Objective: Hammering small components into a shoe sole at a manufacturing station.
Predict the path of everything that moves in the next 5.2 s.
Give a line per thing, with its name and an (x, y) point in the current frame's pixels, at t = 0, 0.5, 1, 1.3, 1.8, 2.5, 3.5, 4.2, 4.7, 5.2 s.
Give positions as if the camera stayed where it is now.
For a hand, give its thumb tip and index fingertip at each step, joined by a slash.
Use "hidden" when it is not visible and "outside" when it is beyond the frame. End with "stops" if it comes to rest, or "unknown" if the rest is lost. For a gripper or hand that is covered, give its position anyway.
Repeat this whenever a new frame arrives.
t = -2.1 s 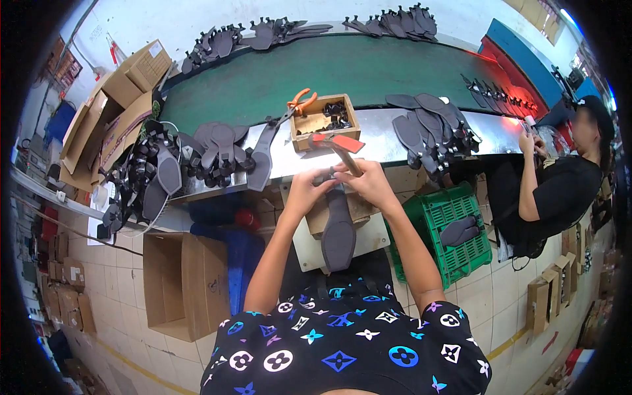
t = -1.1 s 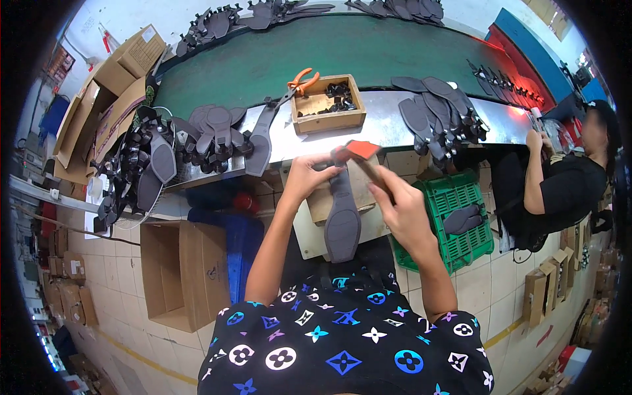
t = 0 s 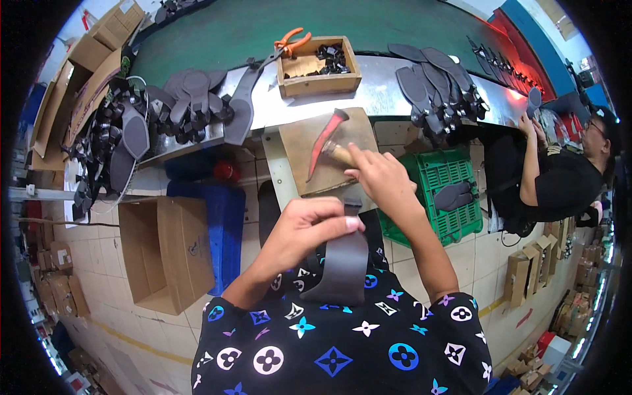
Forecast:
red-headed hammer with wooden handle: (334, 150) (338, 164) (338, 164) (338, 164) (338, 164) (338, 164) (337, 168) (415, 221) (435, 174) (424, 167)
dark gray heeled shoe sole: (345, 262) (340, 318) (337, 341) (328, 339) (353, 310) (178, 97) hidden (177, 92) stops
dark gray heeled shoe sole: hidden hidden hidden hidden hidden hidden (224, 125) (332, 156) stops
small black heel tip: (352, 206) (384, 284) (391, 319) (379, 310) (367, 257) hidden hidden hidden hidden hidden
small black heel tip: hidden hidden hidden hidden hidden hidden hidden hidden (357, 76) (364, 158)
left hand: (353, 223)/(351, 233) (370, 301)/(385, 302) (364, 335)/(367, 330) (352, 333)/(352, 326) (364, 282)/(358, 285) (173, 84)/(161, 97) (265, 121)/(242, 93) (322, 61)/(319, 57) (350, 80)/(351, 76) (349, 165)/(349, 147)
right hand: (353, 172)/(353, 153) (390, 301)/(374, 270) (386, 326)/(384, 298) (379, 320)/(371, 291) (384, 245)/(354, 232) (437, 166)/(429, 161) (336, 178)/(367, 150) (405, 219)/(403, 233) (413, 170)/(410, 163) (372, 172)/(375, 150)

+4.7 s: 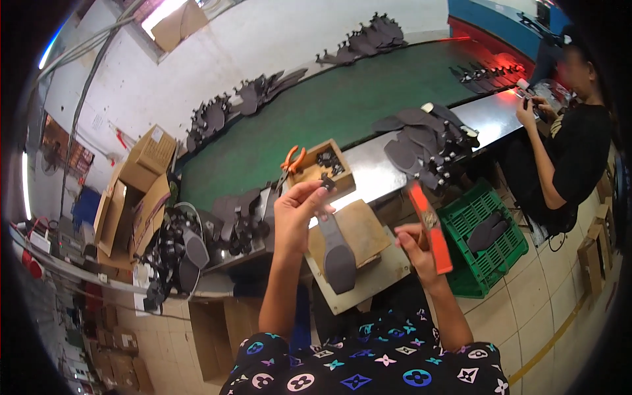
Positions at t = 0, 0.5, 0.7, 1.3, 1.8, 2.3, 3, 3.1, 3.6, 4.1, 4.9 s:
red-headed hammer with wooden handle: (428, 229) (384, 237) (380, 217) (346, 212) (338, 234) (337, 223) (352, 231) (357, 228) (435, 249) (349, 233) (353, 254)
dark gray heeled shoe sole: (337, 255) (337, 255) (336, 253) (353, 274) (354, 278) (352, 276) (352, 277) (352, 276) (353, 277) (352, 323) (337, 344)
small black heel tip: (327, 183) (335, 248) (343, 236) (337, 225) hidden hidden (339, 231) (338, 229) (340, 232) (347, 281) (349, 309)
left hand: (321, 189)/(324, 184) (328, 256)/(328, 243) (322, 226)/(309, 216) (341, 236)/(335, 226) (338, 238)/(334, 223) (337, 237)/(333, 224) (338, 236)/(337, 226) (340, 240)/(336, 225) (348, 249)/(327, 215) (349, 295)/(349, 297) (349, 325)/(374, 317)
right hand: (401, 236)/(399, 231) (340, 257)/(340, 241) (350, 239)/(352, 233) (344, 225)/(344, 216) (354, 234)/(345, 228) (351, 230)/(344, 223) (358, 251)/(360, 238) (355, 247)/(359, 231) (363, 254)/(367, 248) (364, 243)/(359, 225) (346, 301)/(335, 314)

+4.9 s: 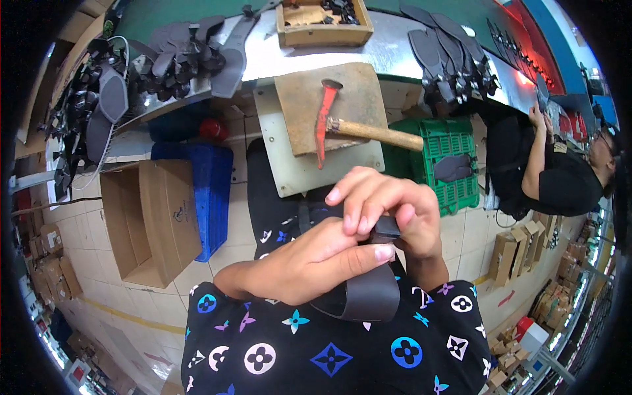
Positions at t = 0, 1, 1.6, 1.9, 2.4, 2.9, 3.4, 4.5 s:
red-headed hammer with wooden handle: (348, 128) (348, 128) (348, 128) (348, 128) (378, 163) (414, 187) (467, 138) (375, 58)
dark gray heeled shoe sole: (367, 284) (141, 48) (159, 48) stops
dark gray heeled shoe sole: hidden hidden (478, 53) (407, 9) (325, 130) (328, 131) (328, 131) (340, 149)
left hand: (384, 252)/(396, 238) (135, 52)/(124, 58) (163, 62)/(157, 61) (302, 66)/outside (307, 102)/(289, 76) (316, 4)/(310, 3) (373, 45)/(389, 31) (339, 93)/(331, 80)
right hand: (418, 223)/(363, 230) (447, 154)/(440, 143) (471, 54)/(480, 54) outside/(358, 1) (379, 179)/(390, 184) (398, 195)/(392, 209) (433, 143)/(425, 131) (353, 88)/(351, 80)

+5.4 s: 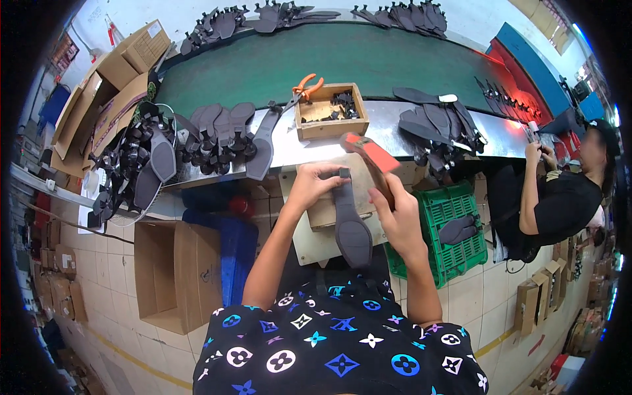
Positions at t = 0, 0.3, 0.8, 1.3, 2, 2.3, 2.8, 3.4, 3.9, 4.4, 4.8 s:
red-headed hammer with wooden handle: (374, 164) (382, 171) (489, 212) (360, 175) (363, 196) (363, 196) (363, 196) (363, 196) (396, 234) (400, 238) (426, 208)
dark gray heeled shoe sole: (351, 223) (349, 223) (351, 222) (348, 274) (357, 300) (305, 123) (210, 124) (203, 123) stops
dark gray heeled shoe sole: (427, 131) (427, 131) (427, 131) (427, 131) (427, 131) (427, 131) (442, 136) (380, 141) (337, 206) (349, 194) (349, 194)
small black heel tip: (344, 172) (343, 172) (344, 173) (350, 220) (364, 251) (234, 133) hidden hidden hidden hidden hidden
left hand: (342, 179)/(344, 168) (343, 183)/(338, 159) (346, 192)/(335, 150) (350, 237)/(344, 239) (365, 264)/(377, 282) (253, 130)/(253, 130) (214, 134)/(199, 132) (357, 153)/(354, 124) (327, 178)/(305, 154) (333, 110)/(327, 109) (329, 107)/(327, 103)
right hand: (370, 193)/(374, 177) (383, 197)/(384, 181) (427, 219)/(430, 203) (377, 190)/(379, 174) (376, 234)/(352, 247) (448, 212)/(436, 222) (462, 166)/(469, 164) (369, 154)/(368, 124) (392, 246)/(398, 255) (393, 244)/(396, 253) (404, 211)/(396, 209)

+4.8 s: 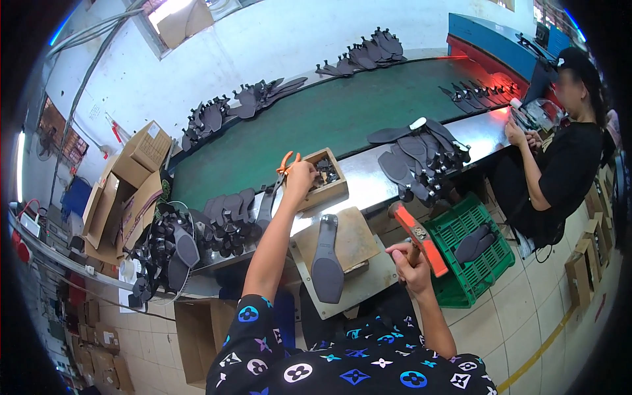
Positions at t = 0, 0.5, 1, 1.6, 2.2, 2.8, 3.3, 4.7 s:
red-headed hammer with wooden handle: (417, 242) (400, 209) (398, 220) (366, 197) (328, 228) (361, 220) (374, 240) (342, 258)
dark gray heeled shoe sole: (327, 262) (327, 262) (327, 262) (327, 264) (352, 276) (350, 275) (348, 274) (319, 336)
small black heel tip: hidden (346, 235) (342, 256) (343, 224) (339, 229) (336, 232) (334, 233) (352, 300)
left hand: (316, 175)/(314, 172) (330, 251)/(342, 242) (330, 267)/(337, 264) (332, 223)/(324, 209) (338, 238)/(332, 227) (337, 239)/(337, 230) (343, 245)/(311, 208) (344, 312)/(359, 325)
right hand: (395, 252)/(389, 252) (364, 239)/(361, 222) (361, 258)/(357, 251) (349, 230)/(347, 224) (338, 237)/(337, 226) (360, 251)/(359, 237) (358, 259)/(361, 238) (348, 286)/(335, 299)

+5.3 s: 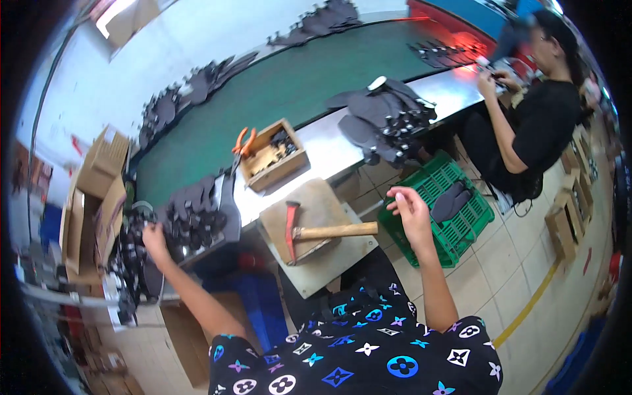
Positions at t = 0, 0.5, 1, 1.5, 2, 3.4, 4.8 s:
red-headed hammer with wooden handle: (316, 233) (316, 233) (337, 230) (409, 249) (379, 184) (298, 195) (328, 197)
dark gray heeled shoe sole: hidden (333, 114) (274, 237) (301, 234) (301, 234) (320, 249) (324, 249)
small black heel tip: hidden hidden hidden hidden (304, 173) hidden (305, 209)
left hand: (158, 224)/(153, 224) (240, 206)/(214, 191) (254, 211)/(253, 202) (282, 148)/(279, 143) (297, 176)/(298, 174) (306, 208)/(296, 198) (306, 222)/(303, 215)
right hand: (397, 195)/(391, 192) (319, 118)/(318, 123) (342, 240)/(349, 216) (400, 261)/(402, 272) (361, 203)/(358, 201) (314, 202)/(307, 193) (338, 218)/(334, 205)

